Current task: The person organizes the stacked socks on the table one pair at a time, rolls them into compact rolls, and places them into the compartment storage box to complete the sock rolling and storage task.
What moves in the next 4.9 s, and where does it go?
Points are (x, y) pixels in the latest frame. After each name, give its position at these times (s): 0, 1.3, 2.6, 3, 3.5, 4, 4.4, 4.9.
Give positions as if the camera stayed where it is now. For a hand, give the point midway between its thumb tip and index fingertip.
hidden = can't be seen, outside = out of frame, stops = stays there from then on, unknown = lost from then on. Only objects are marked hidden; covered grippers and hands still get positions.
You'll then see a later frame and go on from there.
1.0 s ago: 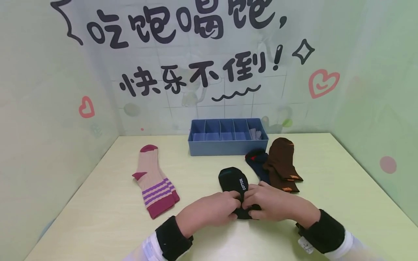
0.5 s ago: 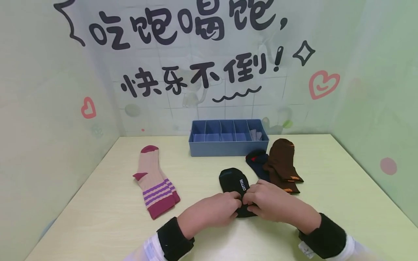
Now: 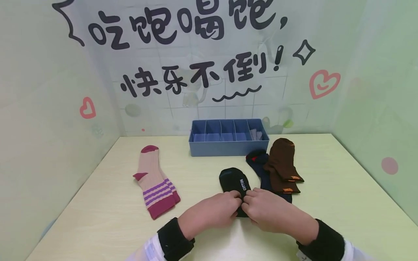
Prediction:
black pair of socks: (237, 188) (239, 191) (241, 198) (240, 196) (238, 196) (237, 194) (240, 199) (239, 199)

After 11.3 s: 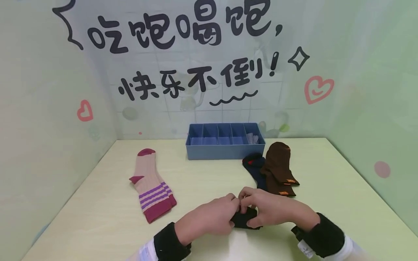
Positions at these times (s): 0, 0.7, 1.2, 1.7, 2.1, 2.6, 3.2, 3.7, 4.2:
black pair of socks: (244, 218) (243, 203) (243, 133) (235, 137) (236, 138) stops
pink socks with purple stripes: (150, 186) (150, 186) (150, 186) (150, 186) (150, 186) (150, 186) (150, 186) (151, 184) (168, 187)
left hand: (231, 214) (228, 200) (207, 197) (201, 200) (201, 198) (197, 194) (197, 189) (172, 202) (197, 205)
right hand: (242, 217) (240, 198) (242, 130) (234, 132) (228, 146) (231, 148) (216, 209) (217, 230) (218, 226)

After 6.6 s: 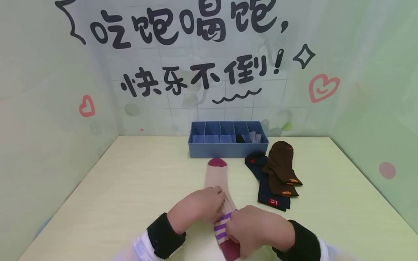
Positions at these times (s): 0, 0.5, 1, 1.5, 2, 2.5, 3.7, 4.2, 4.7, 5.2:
pink socks with purple stripes: (224, 207) (232, 206) (230, 198) (228, 200) (228, 199) (229, 198) (229, 195) (230, 194) (230, 193) (232, 196)
left hand: (219, 202) (227, 205) (229, 234) (227, 236) (226, 234) (225, 227) (223, 222) (221, 220) (223, 220) (223, 224)
right hand: (235, 245) (231, 251) (234, 233) (234, 233) (235, 237) (237, 235) (237, 221) (234, 226) stops

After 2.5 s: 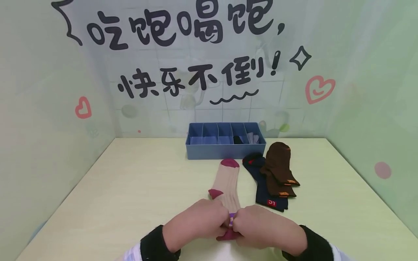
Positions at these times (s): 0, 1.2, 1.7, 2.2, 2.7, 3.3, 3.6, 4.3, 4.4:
left hand: (222, 228) (221, 223) (219, 221) (221, 220) (221, 225) (221, 224) (220, 218) (223, 216) (221, 215)
right hand: (235, 235) (234, 222) (231, 227) (231, 224) (230, 228) (230, 227) (229, 226) (228, 218) (228, 216)

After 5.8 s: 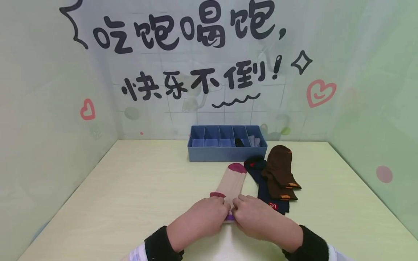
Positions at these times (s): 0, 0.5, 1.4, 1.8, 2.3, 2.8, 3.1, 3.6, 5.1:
pink socks with purple stripes: (231, 194) (235, 202) (235, 201) (235, 200) (236, 198) (235, 197) (234, 196) (234, 201) (230, 201)
left hand: (220, 214) (225, 224) (227, 220) (225, 217) (224, 216) (225, 214) (224, 210) (224, 220) (226, 216)
right hand: (231, 217) (234, 228) (232, 222) stops

